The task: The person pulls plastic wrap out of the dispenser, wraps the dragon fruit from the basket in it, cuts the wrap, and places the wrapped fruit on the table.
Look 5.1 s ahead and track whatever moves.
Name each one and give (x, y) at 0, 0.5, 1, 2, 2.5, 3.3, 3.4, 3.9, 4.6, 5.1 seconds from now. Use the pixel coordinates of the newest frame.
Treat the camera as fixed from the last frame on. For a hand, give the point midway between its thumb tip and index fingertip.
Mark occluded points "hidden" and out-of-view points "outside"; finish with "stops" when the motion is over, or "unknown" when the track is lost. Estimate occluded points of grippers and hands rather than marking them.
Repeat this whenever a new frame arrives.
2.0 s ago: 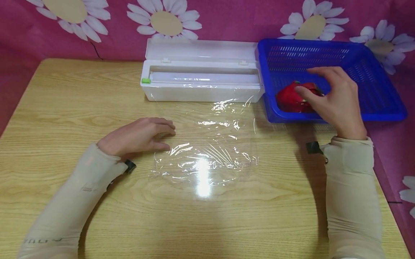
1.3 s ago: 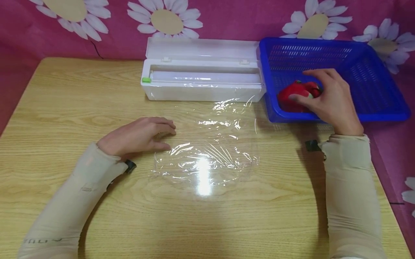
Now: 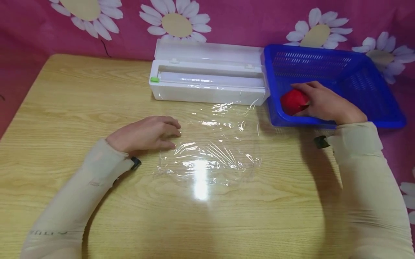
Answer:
red dragon fruit: (300, 101) (302, 100) (301, 99) (302, 99) (306, 95) (313, 86) (313, 86) (311, 86) (302, 88) (292, 93)
right hand: (291, 103) (288, 101) (288, 100) (289, 100) (293, 94) (298, 85) (298, 84) (296, 84) (287, 89) (278, 96)

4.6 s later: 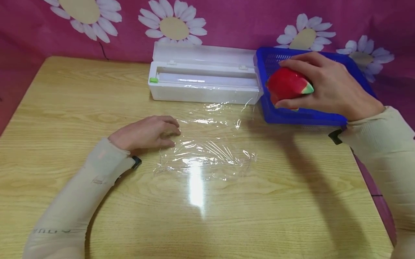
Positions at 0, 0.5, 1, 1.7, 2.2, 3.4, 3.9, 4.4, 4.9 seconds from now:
red dragon fruit: (292, 86) (284, 91) (276, 95) (262, 100) (252, 105) (220, 115) (212, 120) (210, 122) (206, 126)
right hand: (279, 88) (271, 94) (264, 100) (250, 106) (242, 111) (212, 119) (203, 125) (200, 128) (196, 130)

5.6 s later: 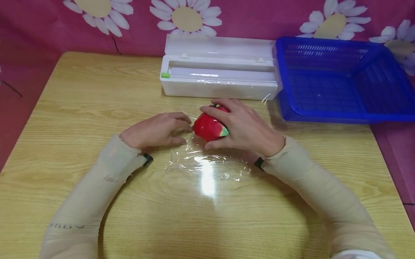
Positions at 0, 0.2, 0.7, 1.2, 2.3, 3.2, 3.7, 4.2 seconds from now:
right hand: (206, 129) (205, 128) (202, 127) (202, 126) (214, 122) (227, 143) (233, 162) (235, 175)

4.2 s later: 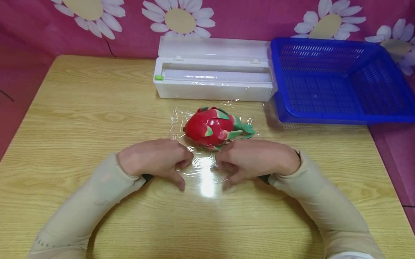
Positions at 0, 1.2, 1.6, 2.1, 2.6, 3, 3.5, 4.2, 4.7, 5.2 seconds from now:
clear plastic wrap sheet: (210, 142) (209, 138) (210, 137) (210, 134) (211, 133) (211, 129) (215, 126) stops
left hand: (184, 177) (182, 168) (182, 166) (180, 161) (181, 158) (187, 150) (189, 140) (190, 132) (190, 135) (190, 129)
right hand: (230, 178) (235, 175) (237, 171) (237, 165) (249, 162) (257, 152) (257, 144) (256, 131) (252, 127) (245, 124)

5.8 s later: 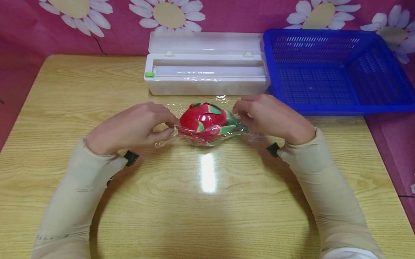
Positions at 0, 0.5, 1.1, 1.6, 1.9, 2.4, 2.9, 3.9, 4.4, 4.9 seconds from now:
left hand: (180, 130) (184, 124) (187, 121) (187, 118) (187, 122) (192, 118) (194, 121) (194, 118) (196, 119) (198, 123)
right hand: (239, 118) (236, 115) (234, 116) (234, 115) (232, 114) (227, 118) (221, 128) (219, 121) (216, 113) (216, 109)

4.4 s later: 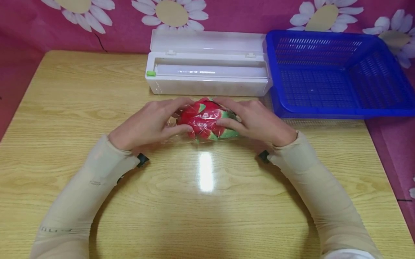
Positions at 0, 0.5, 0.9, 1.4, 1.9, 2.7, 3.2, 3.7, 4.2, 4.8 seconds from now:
right hand: (217, 114) (217, 109) (217, 109) (218, 109) (221, 107) (222, 118) (224, 120) (223, 119) (223, 116) (223, 115)

